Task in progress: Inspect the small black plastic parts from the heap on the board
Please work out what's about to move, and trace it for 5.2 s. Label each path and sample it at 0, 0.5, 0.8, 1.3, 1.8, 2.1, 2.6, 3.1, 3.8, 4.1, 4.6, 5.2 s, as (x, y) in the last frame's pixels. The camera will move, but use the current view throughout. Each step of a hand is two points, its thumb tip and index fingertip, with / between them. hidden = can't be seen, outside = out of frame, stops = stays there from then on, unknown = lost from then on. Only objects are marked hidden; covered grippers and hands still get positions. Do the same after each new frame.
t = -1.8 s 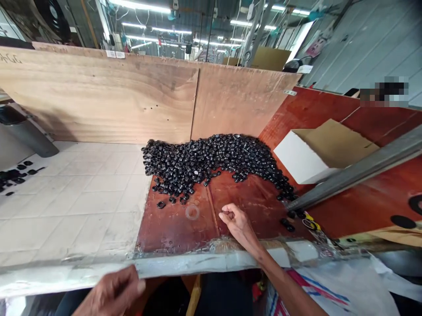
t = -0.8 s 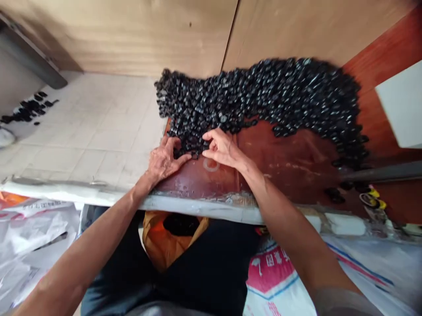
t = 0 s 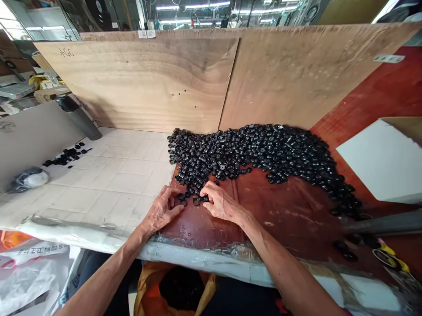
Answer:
small black plastic cap: (181, 198) (193, 203) (192, 202) (193, 197) (193, 197) (193, 196) (192, 197) (192, 197) (192, 196) (192, 196) (194, 227) (194, 234)
left hand: (182, 205)/(180, 196) (195, 206)/(194, 201) (192, 207)/(192, 202) (194, 203)/(192, 197) (195, 201)/(192, 195) (193, 202)/(192, 196) (192, 202)/(193, 197) (191, 202)/(191, 196) (190, 201)/(190, 194) (192, 201)/(191, 195) (188, 217)/(182, 220) (184, 206)/(185, 201)
right hand: (209, 202)/(202, 200) (203, 203)/(201, 201) (201, 203)/(201, 201) (200, 198)/(198, 193) (199, 198)/(195, 194) (197, 197)/(195, 193) (197, 197)/(197, 203) (198, 195)/(200, 205) (195, 200)/(202, 207) (197, 198)/(197, 199) (198, 212)/(205, 215) (197, 202)/(193, 199)

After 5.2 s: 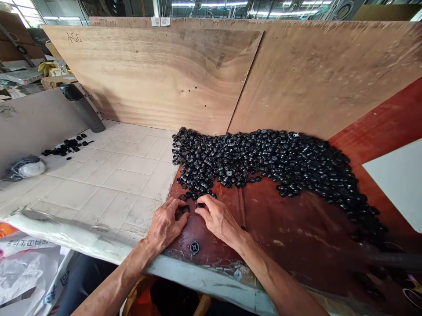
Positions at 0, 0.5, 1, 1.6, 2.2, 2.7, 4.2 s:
small black plastic cap: (185, 210) (189, 208) (192, 209) (193, 208) (191, 207) (192, 206) (192, 212)
left hand: (184, 212)/(186, 207) (187, 215)/(185, 204) (190, 215)/(189, 207) (191, 213)/(192, 206) (191, 212)/(191, 205) (188, 211)/(189, 204) (192, 217)/(191, 212)
right hand: (200, 209)/(196, 206) (196, 209)/(194, 210) (198, 210)/(191, 209) (196, 210)/(194, 209) (197, 207)/(196, 216) stops

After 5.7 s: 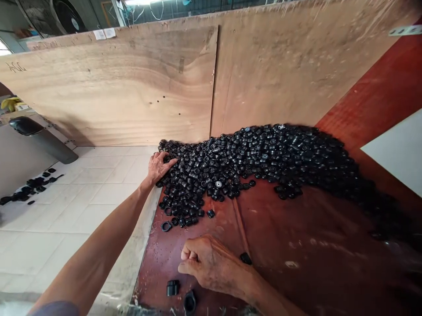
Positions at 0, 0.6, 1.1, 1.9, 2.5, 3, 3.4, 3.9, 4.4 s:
handful of black plastic parts: (167, 158) (162, 195) (150, 210) stops
left hand: (175, 160)/(170, 156) (171, 192)/(164, 190) (142, 252)/(143, 256) (165, 285)/(165, 277) (170, 286)/(167, 265) (160, 288)/(160, 272) (163, 285)/(164, 268) (164, 282)/(164, 266) (161, 284)/(162, 269)
right hand: (184, 269)/(190, 270) (192, 247)/(192, 252) (192, 272)/(186, 282) (184, 266)/(177, 269) (178, 272)/(173, 259) (175, 276)/(171, 270) (173, 276)/(170, 270) (170, 274)/(166, 276) (173, 276)/(167, 275)

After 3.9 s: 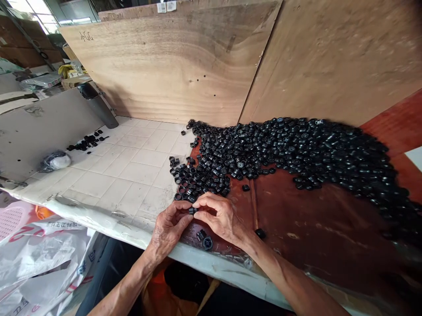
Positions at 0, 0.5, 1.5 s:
right hand: (197, 211)/(194, 211) (197, 214)/(194, 212) (196, 213)/(199, 219)

